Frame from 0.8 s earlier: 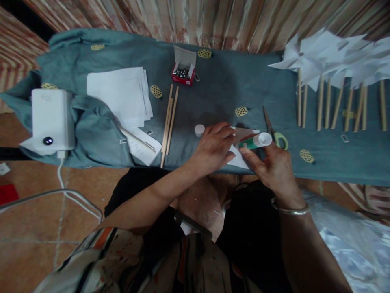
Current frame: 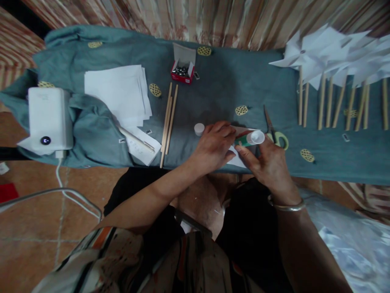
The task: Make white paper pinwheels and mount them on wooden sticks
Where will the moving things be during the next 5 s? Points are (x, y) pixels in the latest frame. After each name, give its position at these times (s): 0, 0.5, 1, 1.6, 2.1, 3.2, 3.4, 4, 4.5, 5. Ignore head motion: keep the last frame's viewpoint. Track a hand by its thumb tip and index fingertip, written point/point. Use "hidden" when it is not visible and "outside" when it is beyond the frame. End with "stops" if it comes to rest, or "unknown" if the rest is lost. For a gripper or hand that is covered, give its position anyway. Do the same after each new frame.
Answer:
green and white glue stick: (247, 139) (249, 138) (253, 140) (256, 139) (250, 137) (262, 142) (299, 136) (302, 152) (267, 151) (263, 143)
small white glue stick cap: (199, 129) (199, 129) (199, 129) (199, 129) (199, 129) (199, 129) (199, 129) (199, 129) (204, 132) (223, 135)
left hand: (232, 152)/(241, 140) (233, 152)/(240, 142) (232, 153)/(239, 142) (232, 153)/(238, 142) (232, 151)/(237, 143) (231, 153)/(236, 143) (231, 153)/(235, 143) (218, 145)/(219, 115) (199, 138)/(211, 126) (233, 143)/(227, 131)
right hand: (237, 148)/(240, 137) (238, 146)/(243, 136) (239, 147)/(245, 142) (240, 147)/(246, 143) (235, 145)/(243, 141) (249, 147)/(251, 140) (279, 139)/(274, 136) (302, 145)/(293, 144) (260, 150)/(261, 150) (268, 140)/(269, 141)

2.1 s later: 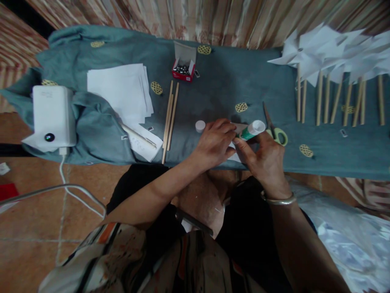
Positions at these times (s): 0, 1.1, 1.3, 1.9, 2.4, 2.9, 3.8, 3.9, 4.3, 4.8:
green and white glue stick: (249, 132) (261, 136) (297, 130) (299, 145) (266, 145) (262, 137) (256, 136) (256, 137) (253, 139) (239, 140)
small white glue stick cap: (200, 126) (200, 126) (200, 126) (200, 126) (204, 128) (222, 131) (227, 133) (227, 133) (229, 136) (217, 139)
left hand: (232, 147)/(237, 140) (232, 149)/(236, 139) (231, 149)/(235, 139) (219, 141)/(220, 111) (200, 134)/(211, 122) (233, 138)/(227, 126) (236, 142)/(231, 130) (236, 143)/(231, 130) (233, 146)/(232, 134) (225, 144)/(229, 135)
right hand: (235, 140)/(243, 137) (248, 141)/(251, 135) (278, 133)/(273, 131) (300, 138)/(292, 138) (260, 144)/(261, 144) (267, 135)/(268, 136) (266, 136)/(264, 137) (266, 136)/(263, 137) (262, 138)/(257, 140) (251, 140)/(242, 146)

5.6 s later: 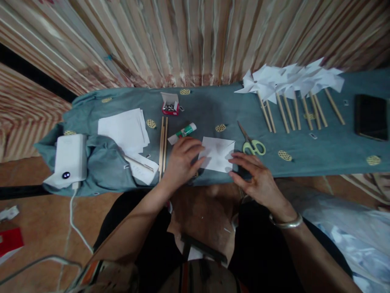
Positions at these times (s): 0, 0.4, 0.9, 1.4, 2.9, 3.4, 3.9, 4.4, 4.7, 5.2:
white paper square with diagonal cuts: (217, 154) (219, 153) (216, 163) (212, 163) (210, 162) (209, 162) (210, 162) (208, 160) (208, 161) (207, 164)
left hand: (204, 157)/(205, 149) (218, 171)/(219, 168) (219, 179)/(219, 179) (214, 179)/(217, 178) (215, 178)/(218, 176) (215, 178)/(218, 177) (214, 178)/(217, 177) (209, 170)/(210, 166) (213, 176)/(212, 174) (210, 178)/(209, 178)
right hand: (231, 172)/(228, 163) (229, 176)/(226, 164) (227, 177)/(226, 175) (224, 173)/(222, 174) (222, 168)/(221, 169) (221, 173)/(213, 165) (231, 168)/(222, 156) (230, 172)/(223, 163) (229, 174)/(222, 165) (231, 177)/(222, 166)

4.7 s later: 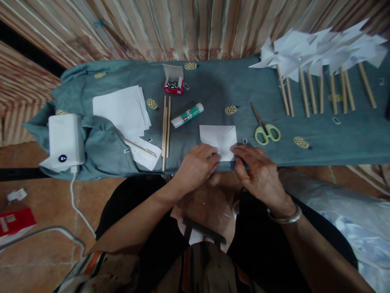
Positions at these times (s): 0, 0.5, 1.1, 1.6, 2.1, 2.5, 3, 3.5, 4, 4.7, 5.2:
white paper square with diagonal cuts: (219, 144) (219, 144) (221, 144) (226, 149) (224, 149) (224, 148) (223, 148) (223, 148) (223, 148) (233, 145) (233, 144)
left hand: (220, 163)/(218, 160) (217, 165)/(215, 165) (218, 162)/(217, 163) (219, 169)/(218, 169) (221, 170)/(224, 167) (221, 170)/(222, 168) (220, 170)/(222, 168) (221, 170)/(222, 169) (222, 171)/(222, 169) (218, 161)/(219, 160) (220, 160)/(221, 156)
right hand: (238, 160)/(230, 151) (240, 164)/(230, 152) (242, 167)/(231, 154) (233, 161)/(229, 161) (231, 158)/(227, 159) (229, 157)/(226, 158) (229, 157)/(226, 157) (228, 157)/(226, 157) (228, 162)/(219, 154) (244, 155)/(235, 147) (244, 148)/(242, 131)

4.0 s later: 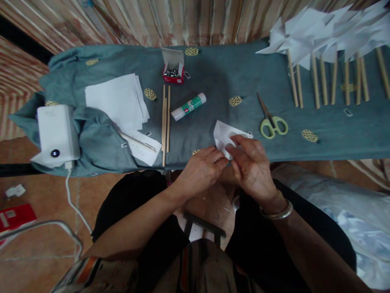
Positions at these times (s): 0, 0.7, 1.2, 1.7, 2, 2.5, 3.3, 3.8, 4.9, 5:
white paper square with diagonal cuts: (227, 142) (238, 138) (237, 138) (240, 143) (224, 137) (223, 136) (230, 144) (228, 142) stops
left hand: (226, 166)/(225, 164) (222, 155)/(222, 155) (224, 155)/(224, 150) (229, 162)/(232, 145) (205, 138)/(214, 125) (222, 156)/(222, 152) (223, 164)/(222, 163) (224, 164)/(226, 159) stops
right hand: (232, 157)/(223, 149) (250, 149)/(240, 141) (250, 142)/(248, 123) (251, 141)/(250, 121) (252, 145)/(247, 129) (246, 151)/(240, 142) (237, 157)/(236, 155) (235, 152)/(234, 153) (232, 150)/(231, 150) (232, 150)/(231, 151)

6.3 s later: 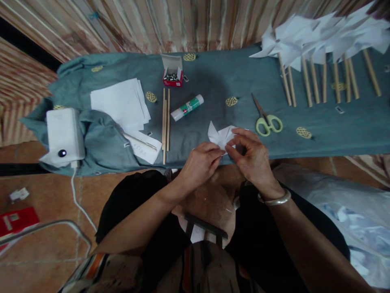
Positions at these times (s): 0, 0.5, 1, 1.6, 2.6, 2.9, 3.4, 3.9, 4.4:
left hand: (220, 156)/(226, 155) (220, 156)/(226, 155) (220, 158)/(224, 156) (218, 154)/(222, 152) (221, 156)/(220, 155) (219, 157)/(217, 156) (217, 159)/(216, 159) (217, 160)/(215, 160) (218, 162)/(218, 159)
right hand: (229, 146)/(226, 147) (232, 148)/(222, 144) (228, 153)/(216, 144) (243, 143)/(237, 127) (237, 142)/(234, 133) (245, 149)/(236, 139) (237, 159)/(236, 155) (236, 160)/(236, 156) (230, 152)/(230, 152)

